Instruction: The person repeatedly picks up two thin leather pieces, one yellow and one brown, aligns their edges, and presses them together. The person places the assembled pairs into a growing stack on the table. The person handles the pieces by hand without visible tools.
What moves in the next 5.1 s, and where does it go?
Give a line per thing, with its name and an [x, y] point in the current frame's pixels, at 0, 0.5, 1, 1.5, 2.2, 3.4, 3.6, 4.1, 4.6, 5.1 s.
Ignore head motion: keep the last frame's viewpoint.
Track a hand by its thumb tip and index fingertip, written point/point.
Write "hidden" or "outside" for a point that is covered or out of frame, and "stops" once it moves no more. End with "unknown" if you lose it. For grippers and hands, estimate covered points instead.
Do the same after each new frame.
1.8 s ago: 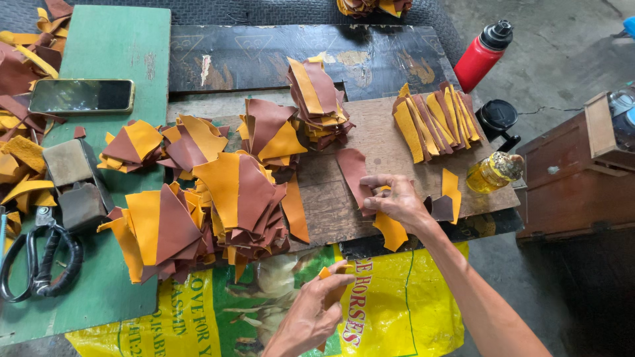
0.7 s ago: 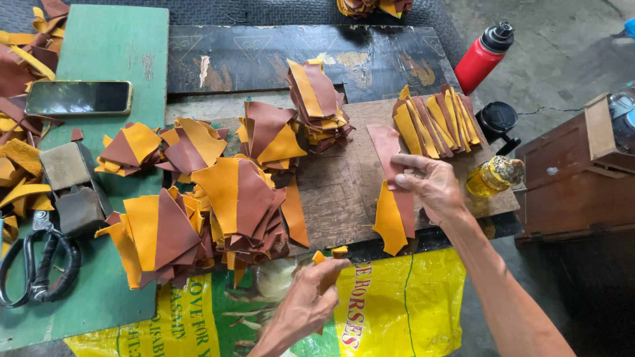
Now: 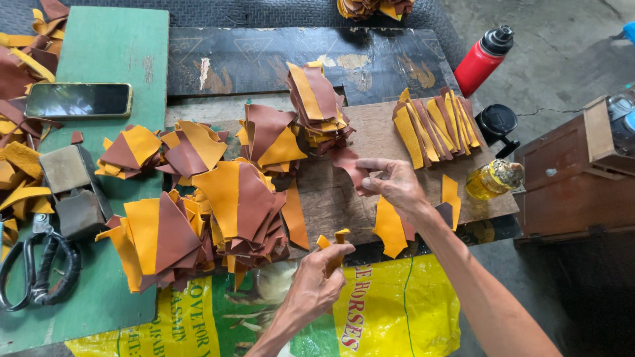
brown leather piece: [351, 170] [351, 188] [350, 189] [368, 188] [390, 214] [383, 215] [383, 211] stops
yellow leather piece: [332, 257] [311, 294] [315, 291] [336, 220] [357, 218] stops
left hand: [334, 273]/[347, 251] [317, 286]/[323, 259] [319, 285]/[319, 266] [340, 227]/[333, 199] [356, 242]/[356, 192] [359, 241]/[359, 194] [356, 242]/[358, 192] [365, 244]/[359, 185] [364, 247]/[357, 187] [365, 245]/[360, 196]
right hand: [363, 180]/[358, 164] [366, 213]/[361, 200] [367, 216]/[360, 202] [374, 225]/[368, 197] [387, 262]/[389, 215] [379, 262]/[379, 215] [376, 259]/[375, 215] [372, 252]/[375, 206] [377, 253]/[379, 207] [375, 254]/[380, 209]

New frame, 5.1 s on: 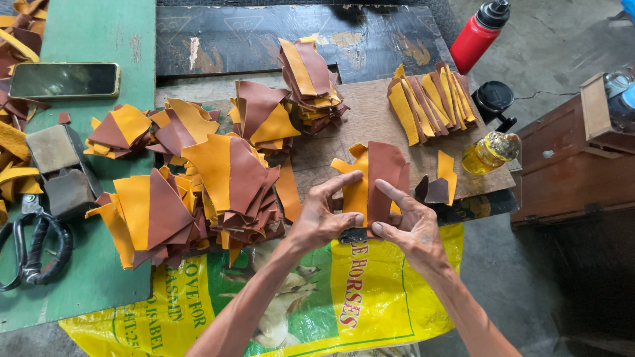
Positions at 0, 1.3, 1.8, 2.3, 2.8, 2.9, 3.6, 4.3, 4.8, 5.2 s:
brown leather piece: [385, 183] [390, 177] [391, 178] [393, 177] [398, 182] [398, 182] [394, 185] [391, 187] [397, 195] [398, 196]
yellow leather piece: [355, 188] [355, 195] [353, 198] [359, 196] [362, 196] [362, 197] [361, 200] [359, 200] [365, 204] [363, 206]
left hand: [364, 219]/[358, 172] [363, 221]/[361, 180] [364, 221]/[359, 182] [371, 226]/[363, 181] [371, 221]/[367, 182] [371, 221]/[367, 181] [370, 223]/[366, 185] [367, 223]/[364, 186] [373, 224]/[372, 187] [371, 223]/[369, 191]
right hand: [374, 228]/[378, 185] [374, 230]/[387, 184] [372, 226]/[387, 181] [380, 228]/[383, 196] [385, 229]/[390, 191] [384, 229]/[390, 190] [381, 232]/[387, 191] [375, 234]/[383, 194] [386, 230]/[387, 203] [385, 230]/[389, 204]

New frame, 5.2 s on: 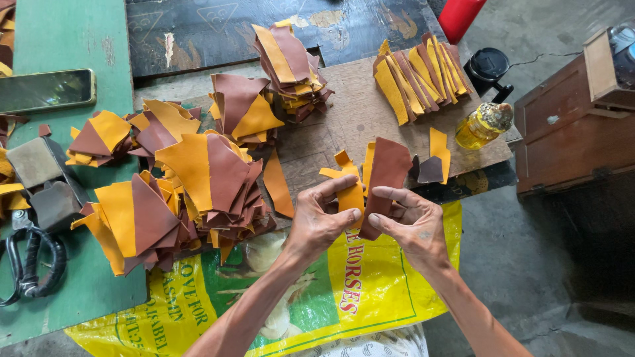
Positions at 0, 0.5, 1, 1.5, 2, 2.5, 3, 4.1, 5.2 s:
brown leather piece: [385, 183] [381, 186] [381, 196] [383, 204] [382, 213] [381, 216] [383, 218] [380, 224] [374, 235]
yellow leather piece: [349, 196] [351, 197] [350, 205] [353, 210] [350, 217] [351, 218] [352, 223] [351, 229] [346, 238]
left hand: [357, 214]/[354, 180] [359, 216]/[357, 184] [359, 215]/[357, 186] [361, 217]/[362, 190] [360, 222]/[361, 191] [361, 219]/[361, 194] [362, 220]/[362, 191] [356, 217]/[362, 196] [354, 224]/[359, 200]
right hand: [373, 220]/[376, 192] [371, 221]/[371, 193] [372, 222]/[374, 197] [373, 224]/[375, 196] [373, 229]/[375, 196] [374, 226]/[375, 199] [375, 224]/[375, 199] [376, 230]/[373, 199] [372, 231]/[370, 208]

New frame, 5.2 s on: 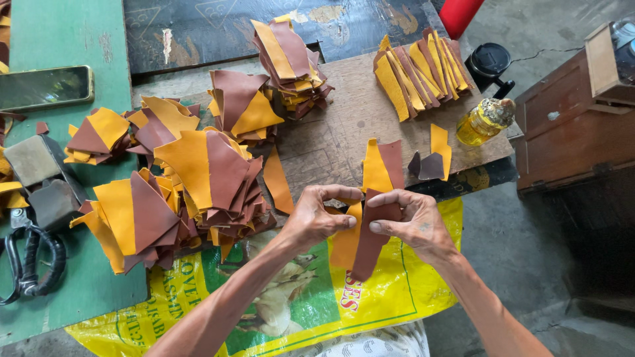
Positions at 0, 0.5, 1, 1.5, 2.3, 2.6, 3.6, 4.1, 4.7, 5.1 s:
left hand: [354, 221]/[359, 197] [355, 218]/[356, 193] [356, 222]/[357, 193] [360, 218]/[360, 197] [358, 214]/[359, 196] [358, 212]/[358, 195] [362, 211]/[357, 192] [357, 208]/[352, 194] stops
right hand: [373, 229]/[371, 205] [370, 225]/[371, 201] [371, 225]/[372, 201] [372, 220]/[373, 201] [370, 221]/[374, 200] [372, 217]/[373, 200] stops

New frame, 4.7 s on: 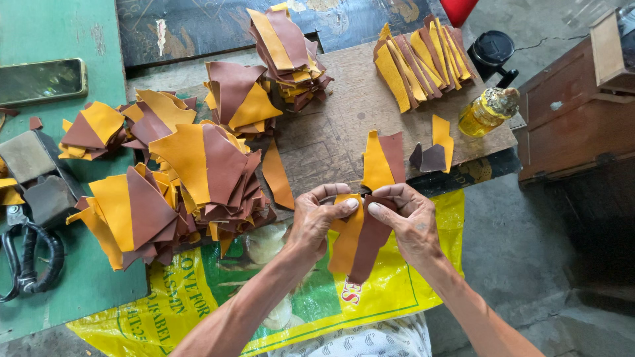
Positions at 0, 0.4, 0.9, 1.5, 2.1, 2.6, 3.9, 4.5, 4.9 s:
brown leather piece: [371, 237] [370, 237] [368, 239] [373, 237] [371, 239] [382, 237] [373, 226] [347, 232] [345, 222]
yellow leather piece: [345, 236] [343, 235] [344, 236] [347, 235] [345, 237] [354, 236] [344, 233] [313, 240] [308, 236]
left hand: [355, 203]/[348, 190] [355, 202]/[349, 188] [357, 201]/[350, 188] [357, 202]/[351, 190] [358, 206]/[352, 192] [364, 211]/[359, 192] [353, 198]/[346, 183] [325, 203]/[308, 187] [315, 193]/[302, 169]
right hand: [374, 208]/[376, 196] [370, 208]/[373, 197] [368, 210]/[373, 195] [373, 204]/[373, 197] [372, 208]/[372, 200] [382, 201]/[387, 175] [367, 196]/[366, 184] [336, 216]/[331, 202] [333, 213]/[326, 201]

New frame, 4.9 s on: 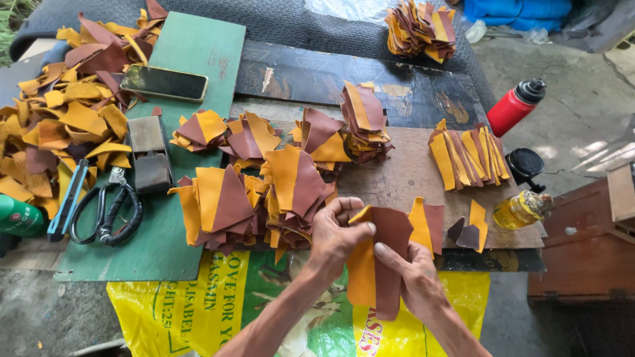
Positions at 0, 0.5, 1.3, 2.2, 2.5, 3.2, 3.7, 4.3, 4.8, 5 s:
brown leather piece: [391, 258] [391, 244] [403, 92] [401, 108] [408, 111] [428, 114] stops
yellow leather piece: [361, 260] [366, 254] [387, 96] [388, 110] [394, 114] [415, 113] stops
brown and yellow leather strips held together: hidden hidden hidden hidden hidden hidden [449, 149] [451, 152] [446, 110] [431, 161]
left hand: [372, 226]/[362, 204] [373, 222]/[362, 200] [367, 72]/[366, 70] [379, 114]/[365, 92] [386, 120]/[368, 91] [389, 123]/[393, 78] [451, 190]/[461, 154] [444, 151]/[452, 138] [435, 112]/[418, 76] [429, 145]/[417, 131]
right hand: [381, 248]/[373, 237] [377, 280]/[372, 280] [428, 261]/[429, 238] [429, 256]/[429, 237] [426, 252]/[428, 234] [476, 226]/[479, 209] [480, 185]/[476, 153] [479, 189]/[468, 160] [517, 178]/[536, 154] [514, 204]/[534, 179]

